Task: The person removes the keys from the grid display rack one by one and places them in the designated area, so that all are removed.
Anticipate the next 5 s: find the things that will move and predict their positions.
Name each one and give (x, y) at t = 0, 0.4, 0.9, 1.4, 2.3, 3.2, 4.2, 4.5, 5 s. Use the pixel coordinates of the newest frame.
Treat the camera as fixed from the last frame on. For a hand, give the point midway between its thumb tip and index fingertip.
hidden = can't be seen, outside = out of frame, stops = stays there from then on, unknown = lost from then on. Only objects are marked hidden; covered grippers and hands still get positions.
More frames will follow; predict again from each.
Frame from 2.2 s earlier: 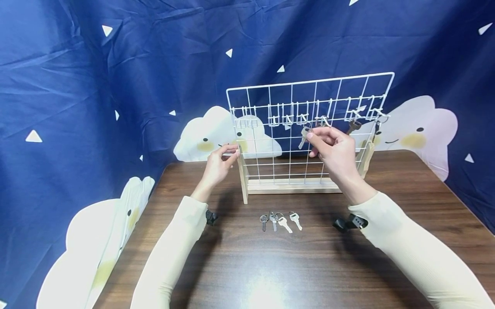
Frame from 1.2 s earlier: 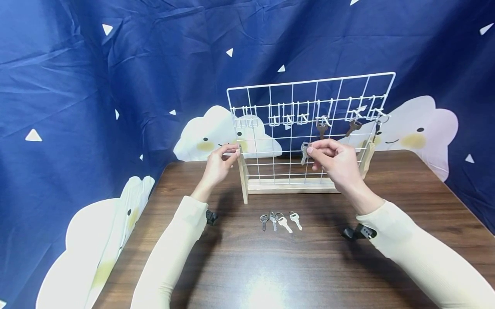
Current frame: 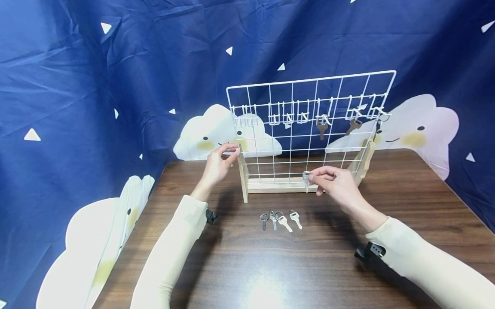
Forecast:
silver key with ring: (306, 180) (306, 190) (306, 201) (307, 209) (308, 217) stops
right hand: (314, 177) (315, 186) (315, 198) (315, 205) (314, 214) (316, 210) (320, 190) (320, 185) (322, 174)

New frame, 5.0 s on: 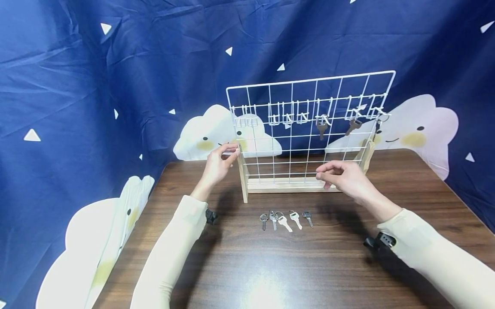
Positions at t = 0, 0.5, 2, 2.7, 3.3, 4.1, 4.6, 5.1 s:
silver key with ring: (322, 129) (322, 129) (321, 130) (320, 129) (320, 131) (322, 137) (327, 137) (332, 138)
right hand: (322, 174) (325, 162) (331, 132) (328, 129) (328, 129) (330, 133) (335, 134) (341, 134)

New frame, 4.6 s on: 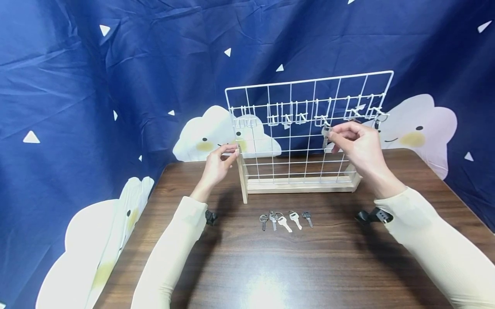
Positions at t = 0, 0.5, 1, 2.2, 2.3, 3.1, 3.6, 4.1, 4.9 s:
silver key with ring: (326, 137) (331, 138) (337, 140) (326, 177) (324, 181) (320, 201) (318, 210) (318, 216) (317, 219)
right hand: (334, 134) (340, 134) (346, 138) (334, 174) (334, 177) (329, 197) (327, 207) (325, 213) (326, 214)

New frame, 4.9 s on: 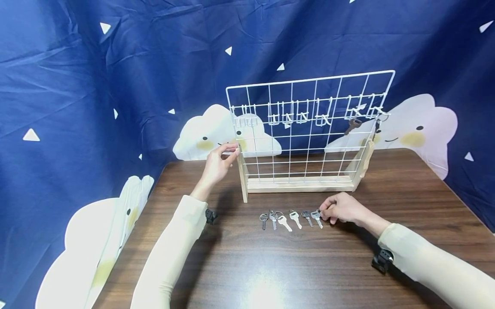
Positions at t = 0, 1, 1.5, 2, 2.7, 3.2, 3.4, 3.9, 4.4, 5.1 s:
right hand: (326, 213) (334, 190) (341, 174) (347, 159) (359, 141) (362, 132) (360, 129) (358, 126) (359, 126) (370, 129)

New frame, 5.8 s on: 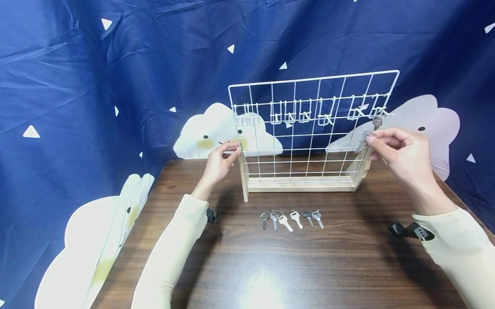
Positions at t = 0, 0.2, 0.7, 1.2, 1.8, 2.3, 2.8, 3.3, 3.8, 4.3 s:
silver key with ring: (364, 141) (361, 146) (352, 161) (341, 178) (333, 195) (330, 206) (328, 214) stops
right hand: (374, 139) (370, 144) (359, 160) (348, 176) (340, 190) (337, 204) (335, 212) (334, 213) (336, 214) (338, 209)

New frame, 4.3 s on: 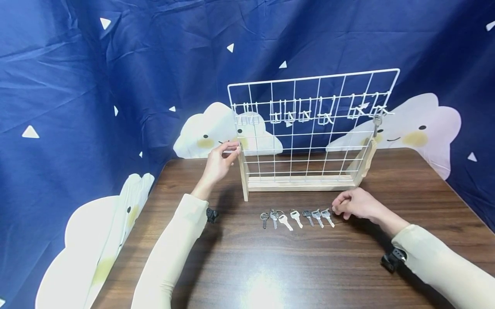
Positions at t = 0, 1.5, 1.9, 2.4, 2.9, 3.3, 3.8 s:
right hand: (338, 208) (360, 169) (367, 158) (374, 147) (381, 135) (386, 128) (382, 122)

